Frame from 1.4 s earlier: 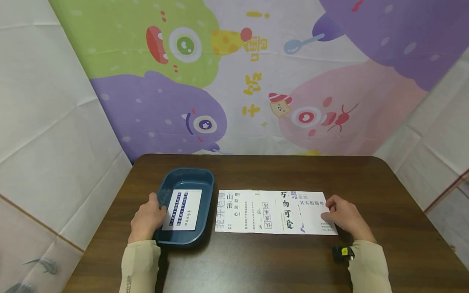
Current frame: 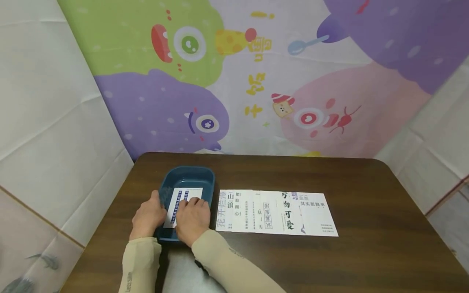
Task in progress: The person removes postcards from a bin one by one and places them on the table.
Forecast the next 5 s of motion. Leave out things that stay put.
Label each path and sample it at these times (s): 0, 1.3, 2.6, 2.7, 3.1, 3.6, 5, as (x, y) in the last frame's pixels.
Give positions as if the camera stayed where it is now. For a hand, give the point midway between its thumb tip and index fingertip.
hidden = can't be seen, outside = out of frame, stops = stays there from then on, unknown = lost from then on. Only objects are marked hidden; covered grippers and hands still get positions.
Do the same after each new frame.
white postcard with two blue stripes of text: (182, 206) (182, 189) (333, 211) (331, 212) stops
right hand: (184, 210) (188, 188) (336, 200) (333, 200) (333, 203) (333, 204) (329, 206)

